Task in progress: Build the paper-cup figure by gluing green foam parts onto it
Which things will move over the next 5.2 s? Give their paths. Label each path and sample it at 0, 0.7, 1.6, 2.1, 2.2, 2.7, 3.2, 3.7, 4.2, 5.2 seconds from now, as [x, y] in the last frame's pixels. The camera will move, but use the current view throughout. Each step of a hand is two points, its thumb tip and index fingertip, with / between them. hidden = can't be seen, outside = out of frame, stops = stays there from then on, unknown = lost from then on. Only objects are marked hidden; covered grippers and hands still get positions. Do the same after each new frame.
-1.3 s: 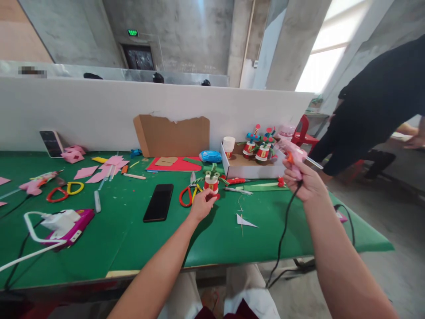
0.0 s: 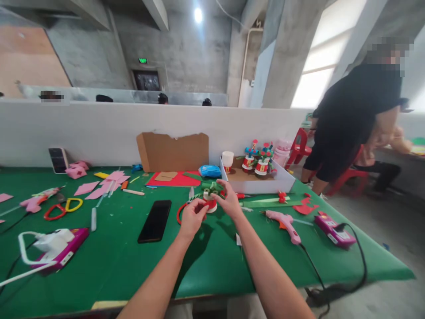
small red foam disc: [211, 205] [205, 162] [207, 169] [208, 171] [208, 171] [208, 171] [208, 170] stops
left hand: [209, 204]/[206, 207] [207, 163]/[203, 165] [209, 169]/[206, 170] [209, 170]/[207, 172] [209, 170]/[206, 172] [209, 170]/[207, 172] [210, 169]/[208, 170] stops
right hand: [211, 194]/[215, 181] [206, 178]/[207, 179] [208, 178]/[207, 178] [208, 178]/[207, 178] [208, 179]/[207, 178] [208, 179]/[207, 178] [210, 177]/[210, 175] [206, 192]/[209, 185] [205, 189]/[209, 182] [207, 199]/[207, 185]

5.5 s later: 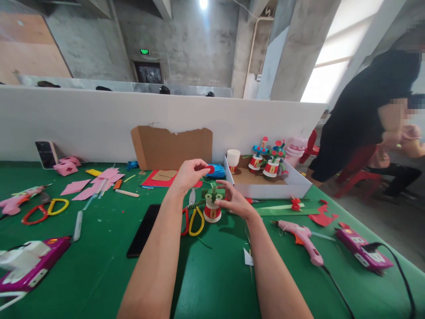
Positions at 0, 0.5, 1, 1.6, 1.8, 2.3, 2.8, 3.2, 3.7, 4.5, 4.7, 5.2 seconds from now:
small red foam disc: [211, 169] [212, 170] [213, 173] [214, 175] [214, 175] [214, 175] [214, 175] stops
left hand: [213, 169]/[211, 170] [214, 170]/[211, 172] [214, 173]/[213, 174] [214, 174]/[213, 176] [214, 174]/[212, 176] [213, 175]/[213, 176] [214, 175]/[212, 176] [214, 176]/[213, 177] stops
right hand: [214, 203]/[215, 182] [214, 187]/[213, 186] stops

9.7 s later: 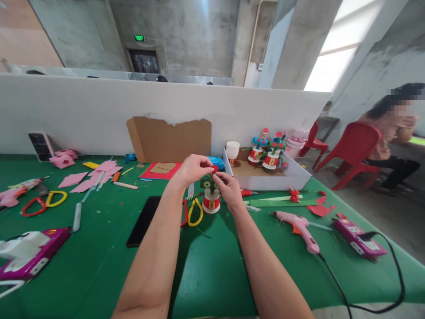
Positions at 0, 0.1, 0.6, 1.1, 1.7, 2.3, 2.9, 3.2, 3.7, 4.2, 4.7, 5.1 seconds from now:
small red foam disc: [216, 168] [216, 168] [216, 167] [218, 172] [219, 170] [213, 166] [212, 167] [212, 169] [211, 169] [215, 169] [209, 166] [207, 167]
left hand: [216, 170]/[212, 172] [216, 169]/[212, 172] [218, 169]/[215, 169] [211, 149]/[211, 162] [214, 178]/[214, 162] [211, 190]/[206, 179] [211, 182]/[208, 179] [208, 181]/[206, 180] [207, 181]/[206, 179] [202, 184]/[203, 176] [207, 183]/[205, 180] [205, 183]/[205, 181]
right hand: [212, 175]/[210, 174] [212, 175]/[210, 174] [218, 170]/[212, 173] [239, 164]/[219, 170] [217, 179]/[218, 176] [220, 178]/[217, 177] [217, 180]/[216, 176] [215, 181]/[215, 179] [215, 181]/[215, 178] [227, 186]/[220, 178] [221, 178]/[219, 178] [219, 178]/[217, 178]

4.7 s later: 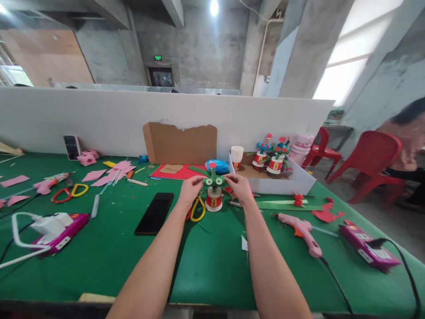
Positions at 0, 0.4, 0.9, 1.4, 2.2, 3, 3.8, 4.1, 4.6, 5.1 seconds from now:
left hand: [209, 181]/[208, 179] [208, 181]/[208, 180] [209, 181]/[210, 179] [206, 180]/[206, 175] [206, 180]/[207, 180] [204, 181]/[206, 175] [208, 153]/[209, 158] [213, 156]/[210, 167] [215, 160]/[212, 167] [217, 161]/[214, 167]
right hand: [223, 177]/[221, 178] [222, 177]/[220, 178] [223, 176]/[222, 177] [228, 174]/[225, 174] [222, 179]/[222, 180] [225, 179]/[223, 177] [217, 173]/[216, 171] [216, 174]/[215, 172] [214, 174]/[213, 174] [214, 174]/[213, 175]

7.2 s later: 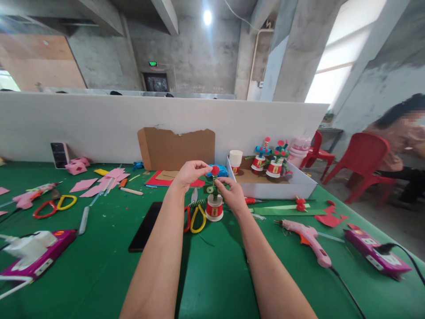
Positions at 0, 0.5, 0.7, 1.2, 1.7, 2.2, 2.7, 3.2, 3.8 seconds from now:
left hand: [215, 168]/[211, 171] [213, 159]/[210, 169] [214, 161]/[211, 169] [216, 171]/[212, 170] [216, 171]/[213, 172] [217, 172]/[213, 172] [216, 172]/[213, 172] [216, 171]/[213, 171] [215, 169]/[213, 169]
right hand: [216, 180]/[214, 182] [218, 177]/[216, 180] [217, 178]/[216, 179] [216, 179]/[213, 180] [216, 179]/[214, 182] [216, 179]/[214, 181] [216, 179]/[213, 181] [215, 179]/[214, 181] [233, 169]/[219, 177]

